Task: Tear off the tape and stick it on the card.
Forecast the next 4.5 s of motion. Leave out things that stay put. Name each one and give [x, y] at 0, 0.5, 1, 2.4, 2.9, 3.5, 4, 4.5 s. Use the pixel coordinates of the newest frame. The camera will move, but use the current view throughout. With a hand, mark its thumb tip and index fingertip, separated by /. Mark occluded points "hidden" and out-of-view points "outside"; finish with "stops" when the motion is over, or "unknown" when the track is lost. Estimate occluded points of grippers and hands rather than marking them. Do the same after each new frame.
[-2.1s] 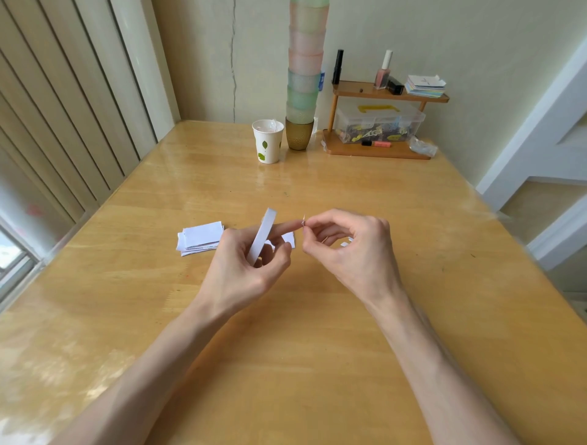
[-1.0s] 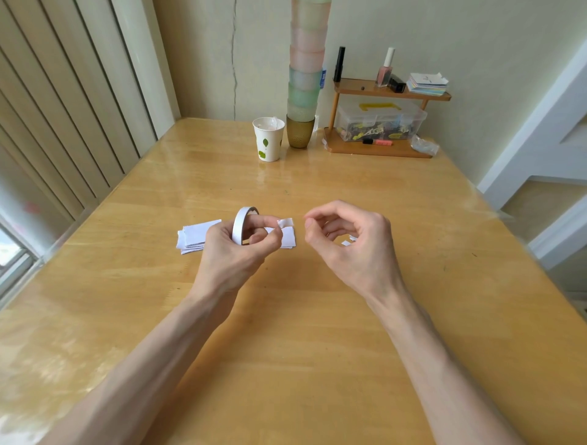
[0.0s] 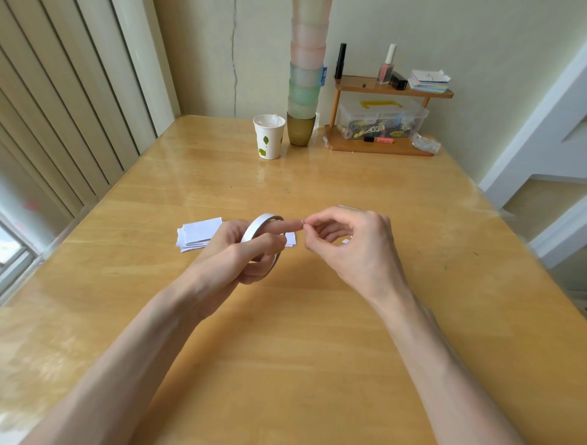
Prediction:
white double-sided tape roll: [260, 242] [254, 240] [255, 243] [259, 245] [262, 239] [261, 237] [259, 235] [254, 231]
left hand: [284, 244]/[306, 233] [274, 238]/[298, 231] [279, 243]/[300, 236] [278, 248]/[303, 236] [287, 252]/[305, 246] [286, 250]/[310, 239] [284, 241]/[304, 235] [281, 237]/[303, 224]

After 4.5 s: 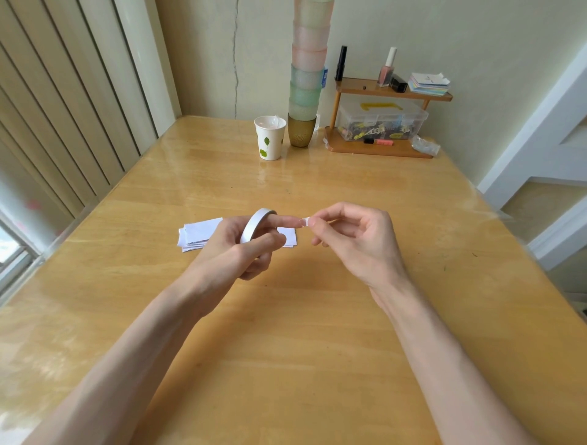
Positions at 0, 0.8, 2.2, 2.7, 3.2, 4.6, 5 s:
white double-sided tape roll: [256, 231] [251, 230] [218, 213] [233, 230] [248, 241] [247, 235] [247, 237]
small piece of clear adhesive tape: [304, 222] [295, 220] [260, 205] [272, 211] [285, 227] [290, 228] [291, 228]
small white tape backing scrap: [307, 221] [353, 234] hidden hidden hidden hidden hidden
cartoon-printed card with white back: [287, 237] [287, 237] [276, 230] [292, 266] [294, 274] stops
left hand: [283, 237]/[304, 225] [273, 236]/[294, 227] [240, 223]/[260, 210] [251, 227]/[273, 219] [266, 232]/[283, 235] [269, 237]/[288, 237] [268, 237]/[286, 237]
right hand: [313, 222]/[315, 227] [349, 234]/[362, 236] [290, 236]/[289, 236] [291, 255]/[288, 249] [300, 245]/[286, 223] [297, 229]/[292, 230] [296, 231]/[294, 232]

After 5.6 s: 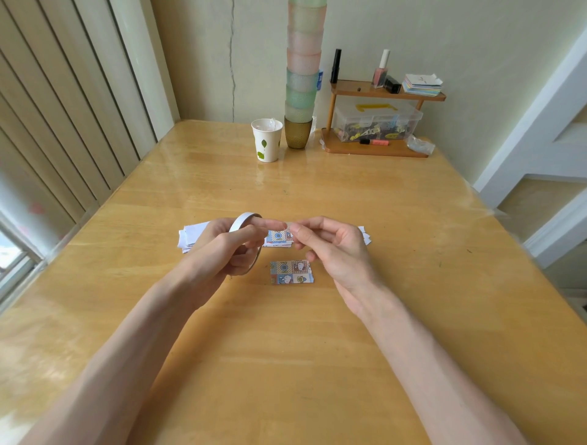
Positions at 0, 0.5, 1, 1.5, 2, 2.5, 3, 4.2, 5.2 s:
white double-sided tape roll: [245, 239] [240, 226] [252, 241] [256, 245] [246, 241] [248, 245] [248, 243] [261, 250] [261, 250]
small piece of clear adhesive tape: [289, 226] [297, 219] [294, 250] [299, 251] [296, 254] [290, 262] [290, 262] hidden hidden
left hand: [263, 233]/[283, 230] [268, 236]/[265, 241] [275, 256]/[277, 254] [292, 277]/[282, 261] [288, 265]/[269, 256] [289, 272]/[275, 265] [290, 274]/[275, 265] [289, 275]/[280, 274] [288, 274]/[282, 274]
right hand: [293, 229]/[291, 230] [304, 222]/[303, 223] [302, 244]/[297, 252] [305, 248]/[305, 254] [301, 249]/[300, 259] [298, 254]/[295, 262] [290, 258]/[294, 266] [304, 255]/[301, 271] [293, 255]/[299, 245]

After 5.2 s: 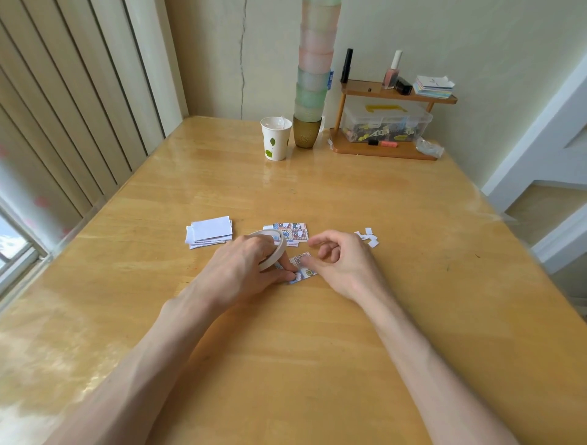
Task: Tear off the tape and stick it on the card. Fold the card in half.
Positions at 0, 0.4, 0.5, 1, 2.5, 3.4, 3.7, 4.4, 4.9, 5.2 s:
white double-sided tape roll: [269, 249] [258, 236] [261, 239] [258, 241] [240, 228] [249, 221] [242, 219] [242, 222] [248, 229] [257, 238]
cartoon-printed card with white back: [291, 232] [291, 232] [291, 232] [291, 232] [290, 240] [299, 243] [303, 255] [297, 270] stops
left hand: [295, 274]/[289, 273] [291, 269]/[284, 255] [292, 271]/[287, 257] [297, 275]/[284, 259] [268, 243]/[267, 238] [279, 241]/[282, 240] [272, 236]/[278, 227] [270, 238]/[274, 233] [276, 250]/[277, 244] [283, 265]/[282, 263]
right hand: [300, 255]/[307, 244] [306, 256]/[307, 248] [306, 256]/[305, 249] [325, 256]/[297, 263] [301, 244]/[303, 240] [305, 237]/[303, 234] [310, 245]/[308, 240] [302, 253]/[297, 254] [302, 257]/[298, 258] [303, 258]/[298, 259]

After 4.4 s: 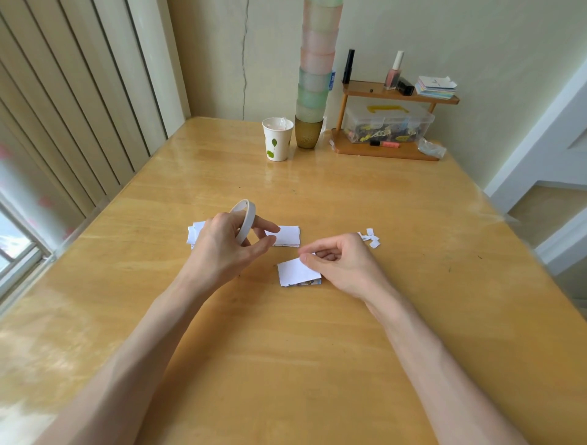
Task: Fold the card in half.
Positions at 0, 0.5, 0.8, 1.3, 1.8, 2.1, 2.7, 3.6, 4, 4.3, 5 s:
white double-sided tape roll: [243, 222] [249, 229] [259, 239] [263, 243] [258, 241] [260, 239] [262, 229] [259, 227] [256, 226] [255, 226] [263, 230]
cartoon-printed card with white back: [298, 271] [298, 272] [299, 272] [300, 273] [298, 273] [302, 259] [303, 242] [297, 232] [296, 233] [299, 234] [305, 234]
left hand: [271, 238]/[275, 234] [277, 250]/[278, 244] [284, 265]/[283, 263] [292, 273]/[287, 272] [292, 271]/[282, 262] [292, 259]/[282, 259] [295, 232]/[286, 250] [294, 223]/[290, 240] [292, 224]/[287, 244] [291, 226]/[283, 247] [297, 230]/[284, 253]
right hand: [303, 254]/[299, 254] [303, 257]/[299, 258] [304, 258]/[299, 259] [300, 261]/[299, 258] [298, 280]/[302, 262] [306, 263]/[308, 247] [300, 235]/[304, 245] [304, 224]/[310, 228] [302, 226]/[306, 237] [300, 225]/[308, 239] [321, 215]/[314, 239]

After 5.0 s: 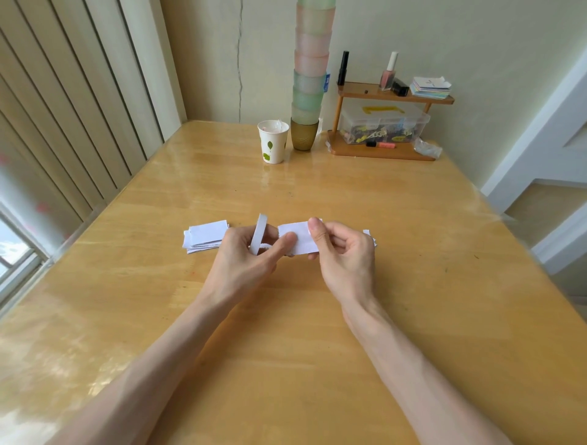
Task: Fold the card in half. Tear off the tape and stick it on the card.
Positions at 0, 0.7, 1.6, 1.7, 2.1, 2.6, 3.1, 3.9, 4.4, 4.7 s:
white double-sided tape roll: [258, 234] [249, 231] [163, 201] [177, 202] [268, 248] [298, 230] [277, 223] [271, 227] [280, 228] [279, 227]
cartoon-printed card with white back: [299, 238] [292, 237] [208, 231] stops
left hand: [292, 233]/[279, 256] [285, 228]/[275, 251] [199, 185]/[201, 190] [216, 193]/[216, 195] [305, 272]/[293, 282] [286, 233]/[307, 244] [297, 242]/[295, 260] [297, 241]/[284, 258] [289, 232]/[290, 247] [282, 232]/[288, 248]
right hand: [315, 218]/[309, 241] [299, 231]/[305, 244] [223, 231]/[233, 221] [227, 232]/[238, 216] [287, 230]/[274, 224] [318, 215]/[307, 213] [301, 228]/[302, 217] [296, 239]/[301, 233] [300, 233]/[300, 231] [301, 235]/[300, 209]

